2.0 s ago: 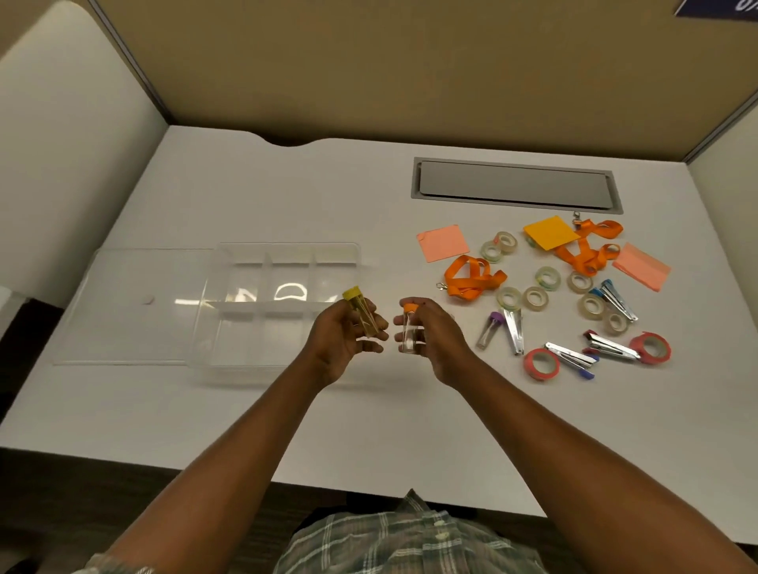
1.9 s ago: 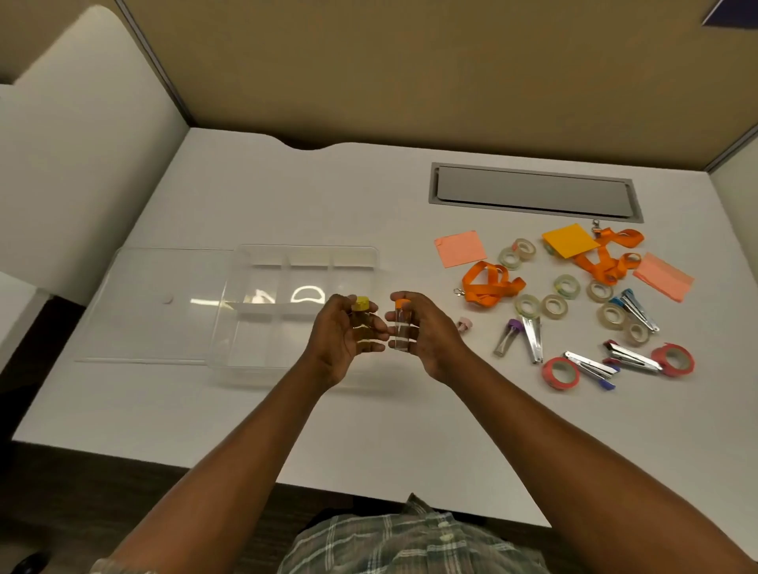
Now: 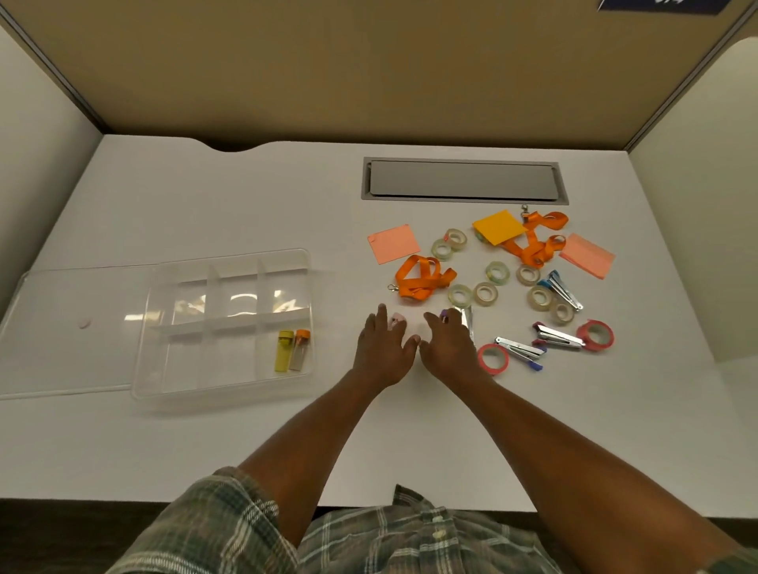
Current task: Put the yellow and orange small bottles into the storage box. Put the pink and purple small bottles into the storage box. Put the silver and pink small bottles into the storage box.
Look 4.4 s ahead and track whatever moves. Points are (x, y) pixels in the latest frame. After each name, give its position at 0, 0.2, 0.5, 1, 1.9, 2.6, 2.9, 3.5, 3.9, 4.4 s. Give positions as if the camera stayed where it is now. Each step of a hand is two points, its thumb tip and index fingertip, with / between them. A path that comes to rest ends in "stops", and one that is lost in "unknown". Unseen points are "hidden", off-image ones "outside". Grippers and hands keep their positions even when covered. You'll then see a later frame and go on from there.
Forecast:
small pink-capped bottle: (396, 323) (391, 324) (389, 337) (326, 318) hidden hidden (295, 350) stops
small purple-capped bottle: (444, 317) (445, 316) (437, 335) (370, 327) (288, 355) (300, 353) stops
silver and white mini stapler: (467, 320) (467, 320) (467, 320) (467, 320) (467, 320) (467, 320) (467, 320) (467, 320) (463, 322) (451, 337)
silver and pink mini stapler: (558, 337) (558, 337) (558, 337) (558, 337) (558, 337) (558, 337) (558, 337) (558, 337) (546, 333) (536, 340)
right hand: (424, 338)/(430, 311) (433, 338)/(436, 319) (441, 339)/(444, 332) (363, 312)/(352, 304) (281, 312)/(275, 331) (349, 318)/(350, 323) (404, 324)/(404, 325) (509, 354)/(508, 353) (563, 356)/(559, 330) (556, 348)/(556, 332)

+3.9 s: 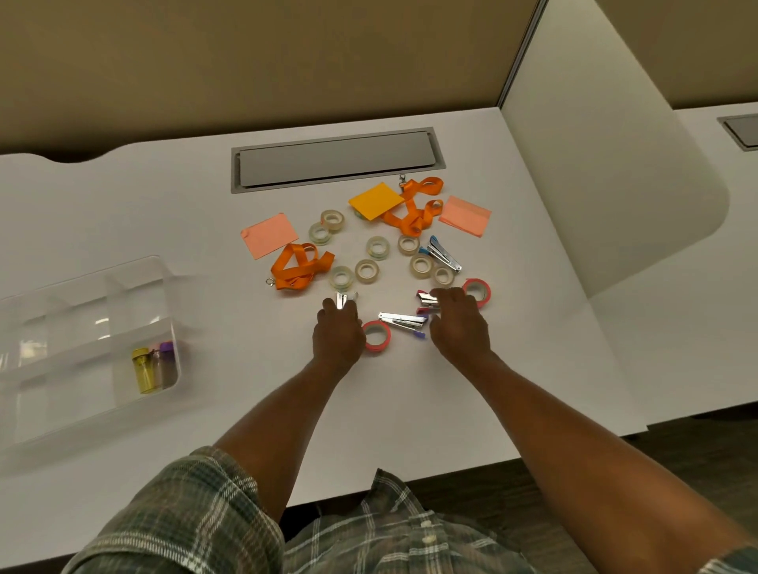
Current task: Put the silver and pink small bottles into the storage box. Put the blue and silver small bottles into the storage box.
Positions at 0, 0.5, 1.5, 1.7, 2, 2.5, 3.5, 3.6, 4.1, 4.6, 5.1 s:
silver and white mini stapler: (346, 303) (336, 321) (119, 314) (114, 300) (130, 298) (149, 307) (175, 307) stops
silver and pink mini stapler: (430, 299) (426, 308) (158, 297) (136, 289) (142, 292) (163, 305) (186, 301) stops
silver and dark blue mini stapler: (404, 323) (404, 323) (404, 323) (404, 323) (404, 323) (404, 323) (404, 323) (404, 323) (404, 323) (411, 319) (370, 290)
left hand: (355, 319)/(349, 312) (344, 337)/(323, 322) (89, 297)/(112, 291) (95, 302)/(98, 281) (107, 266)/(124, 276) (107, 250)/(150, 280) (260, 266)/(264, 276) (291, 272)/(294, 281) (399, 320)/(399, 303) (396, 316)/(396, 311) (368, 296)/(362, 299)
right hand: (440, 319)/(435, 294) (437, 312)/(438, 296) (128, 286)/(121, 277) (114, 287)/(97, 268) (104, 277)/(99, 276) (126, 273)/(124, 292) (271, 280)/(273, 286) (306, 282)/(307, 288) (431, 276)/(436, 259) (440, 266)/(437, 256) (433, 262)/(444, 241)

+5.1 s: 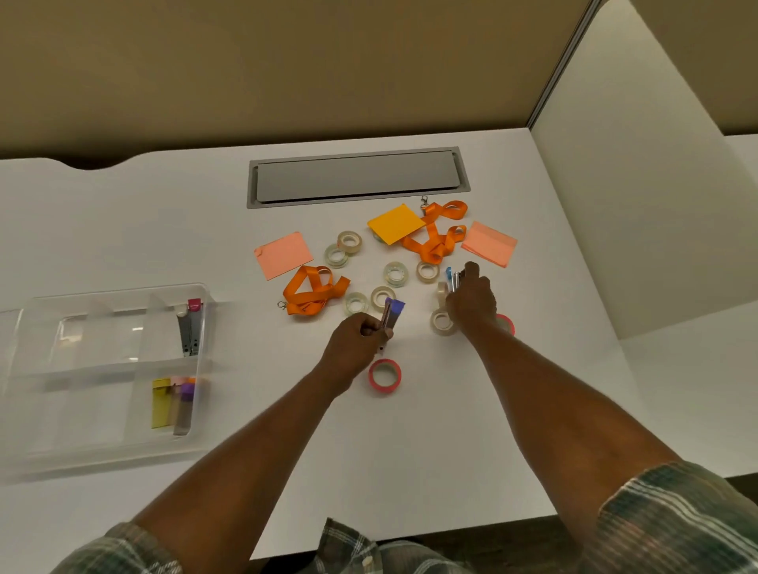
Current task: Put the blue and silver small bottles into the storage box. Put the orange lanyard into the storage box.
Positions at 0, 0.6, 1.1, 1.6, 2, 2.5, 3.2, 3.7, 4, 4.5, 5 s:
silver and dark blue mini stapler: (388, 322) (253, 308) (139, 321) (173, 317) (182, 321) (171, 334) stops
silver and light blue mini stapler: (454, 282) (284, 292) (180, 310) (191, 309) (194, 321) (188, 330) stops
orange lanyard: (314, 291) (314, 291) (314, 291) (314, 291) (314, 291) (314, 291) (317, 284) (302, 311) (347, 240) (363, 258) (341, 280)
left hand: (386, 330)/(379, 332) (234, 314)/(258, 310) (131, 329)/(122, 318) (153, 327)/(151, 321) (161, 325)/(157, 313) (218, 306)/(216, 298) (332, 329)/(325, 311) (313, 256)/(331, 254) (326, 168)/(344, 164) (369, 242)/(350, 218) (349, 280)/(353, 280)
right hand: (455, 293)/(468, 271) (278, 293)/(257, 285) (162, 326)/(172, 311) (171, 332)/(170, 326) (169, 329)/(172, 316) (228, 312)/(231, 303) (399, 342)/(403, 335) (360, 309)/(379, 281) (317, 283)/(340, 254) (354, 235)/(349, 228) (425, 244)/(434, 219)

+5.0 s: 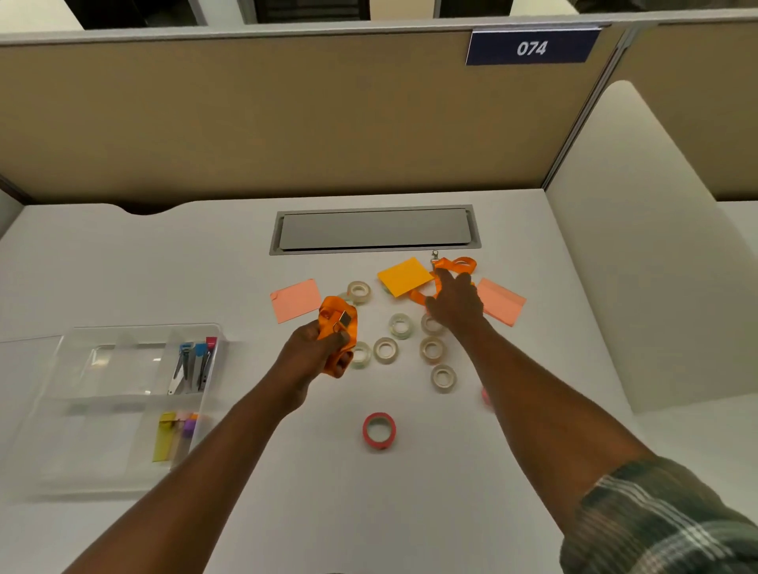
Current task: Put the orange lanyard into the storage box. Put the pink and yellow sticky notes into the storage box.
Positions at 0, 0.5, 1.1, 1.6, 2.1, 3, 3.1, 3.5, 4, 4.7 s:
orange lanyard: (338, 334) (319, 350) (318, 311) (262, 337) (129, 331) (136, 357) (139, 361) (155, 365) (121, 358) (139, 365)
orange lanyard: (445, 277) (444, 277) (405, 257) (251, 249) (136, 303) (139, 347) (143, 351) (156, 357) (120, 354) (143, 359)
left hand: (343, 336)/(348, 335) (327, 348)/(331, 349) (328, 305)/(327, 303) (238, 315)/(244, 309) (72, 296)/(65, 296) (120, 355)/(119, 339) (123, 366)/(125, 351) (128, 361)/(131, 364) (159, 343)/(152, 332) (297, 325)/(283, 303)
right hand: (427, 300)/(438, 276) (446, 284)/(449, 283) (406, 208)/(401, 212) (201, 211)/(176, 214) (135, 314)/(129, 325) (120, 340)/(129, 342) (119, 344)/(133, 345) (128, 348)/(140, 345) (199, 339)/(194, 340) (347, 340)/(345, 338)

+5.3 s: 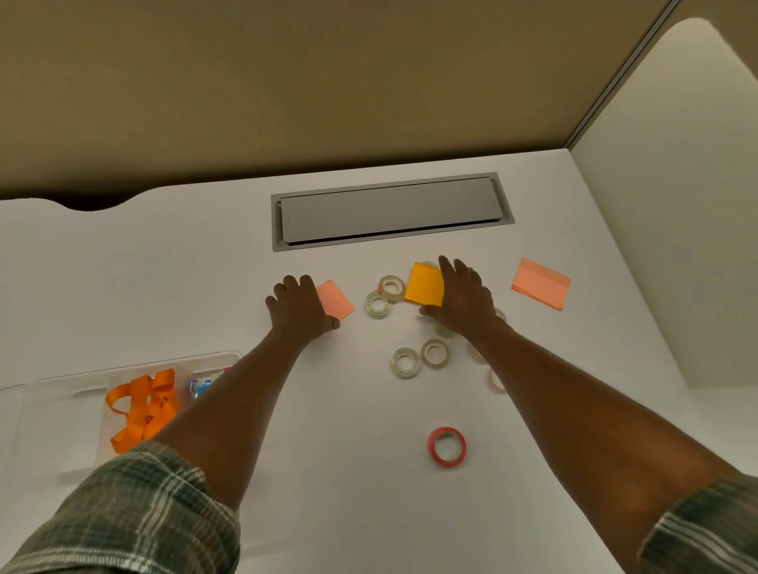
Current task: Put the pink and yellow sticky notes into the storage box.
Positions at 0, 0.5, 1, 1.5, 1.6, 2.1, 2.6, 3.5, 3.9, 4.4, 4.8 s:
pink sticky note pad: (330, 302) (329, 313) (323, 319) (290, 359) (276, 362) (286, 374) (365, 397) (445, 399) (446, 402) (458, 410) (447, 403)
yellow sticky note pad: (428, 285) (434, 290) (403, 324) (307, 353) (291, 357) (286, 364) (368, 389) (453, 391) (454, 394) (466, 403) (454, 396)
pink sticky note pad: (541, 284) (541, 284) (541, 284) (541, 284) (541, 284) (541, 284) (541, 284) (536, 280) (536, 283) (528, 307) (533, 283)
left hand: (337, 324)/(303, 292) (328, 331)/(298, 304) (313, 319)/(313, 317) (261, 357)/(247, 334) (248, 360)/(238, 341) (254, 375)/(254, 358) (339, 399)/(348, 391) (420, 396)/(426, 389) (421, 399)/(428, 391) (429, 404)/(437, 398) (419, 399)/(424, 390)
right hand: (422, 310)/(446, 262) (444, 284)/(450, 280) (419, 332)/(421, 320) (324, 370)/(309, 354) (310, 368)/(292, 357) (311, 380)/(302, 366) (419, 371)/(417, 368) (555, 296)/(561, 268) (549, 297)/(568, 280) (537, 321)/(557, 304) (549, 296)/(545, 295)

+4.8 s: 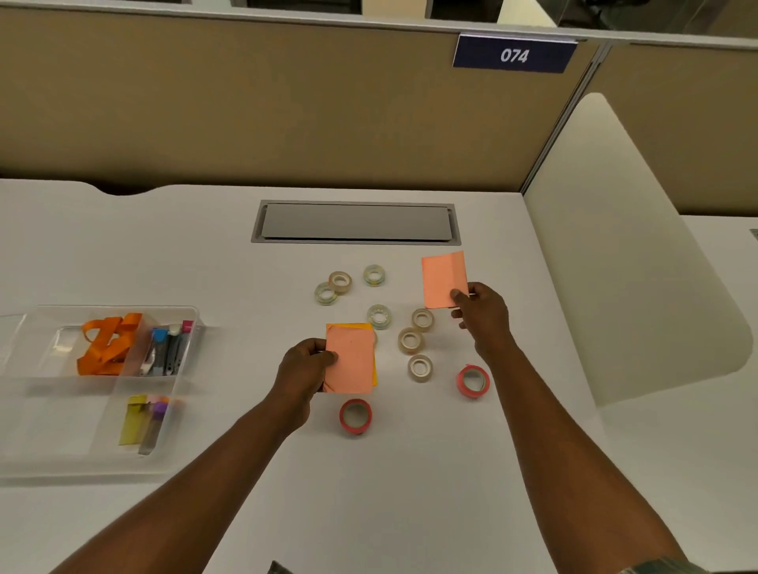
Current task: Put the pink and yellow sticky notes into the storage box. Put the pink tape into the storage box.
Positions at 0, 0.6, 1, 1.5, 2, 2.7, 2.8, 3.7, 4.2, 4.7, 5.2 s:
pink sticky note pad: (348, 360) (276, 347) (254, 410) (224, 371) (74, 335) (59, 348) (58, 349) stops
yellow sticky note pad: (354, 354) (276, 336) (253, 405) hidden hidden (55, 343) stops
pink sticky note pad: (444, 279) (275, 346) (247, 414) (217, 371) (69, 334) (58, 348) stops
pink tape roll: (355, 415) (355, 415) (355, 415) (355, 415) (355, 415) (355, 415) (355, 415) (355, 415) (324, 391) (325, 394) (284, 395)
pink tape roll: (473, 381) (473, 381) (473, 381) (473, 381) (473, 381) (473, 381) (473, 381) (473, 381) (473, 381) (430, 375) (380, 367)
left hand: (329, 358)/(336, 352) (247, 337)/(257, 335) (217, 411)/(231, 408) (186, 363)/(194, 360) (37, 342)/(46, 332) (23, 345)/(31, 333) (25, 343)/(29, 329) (225, 357)/(226, 348) (306, 370)/(311, 389) (329, 361)/(342, 387) (291, 359)/(303, 385)
right hand: (456, 292)/(457, 293) (291, 356)/(298, 359) (268, 426)/(263, 421) (237, 382)/(234, 377) (102, 349)/(112, 341) (137, 396)/(172, 350) (136, 396)/(171, 350) (298, 412)/(325, 376) (311, 391)/(336, 369) (429, 392)/(451, 357) (370, 368)/(397, 343)

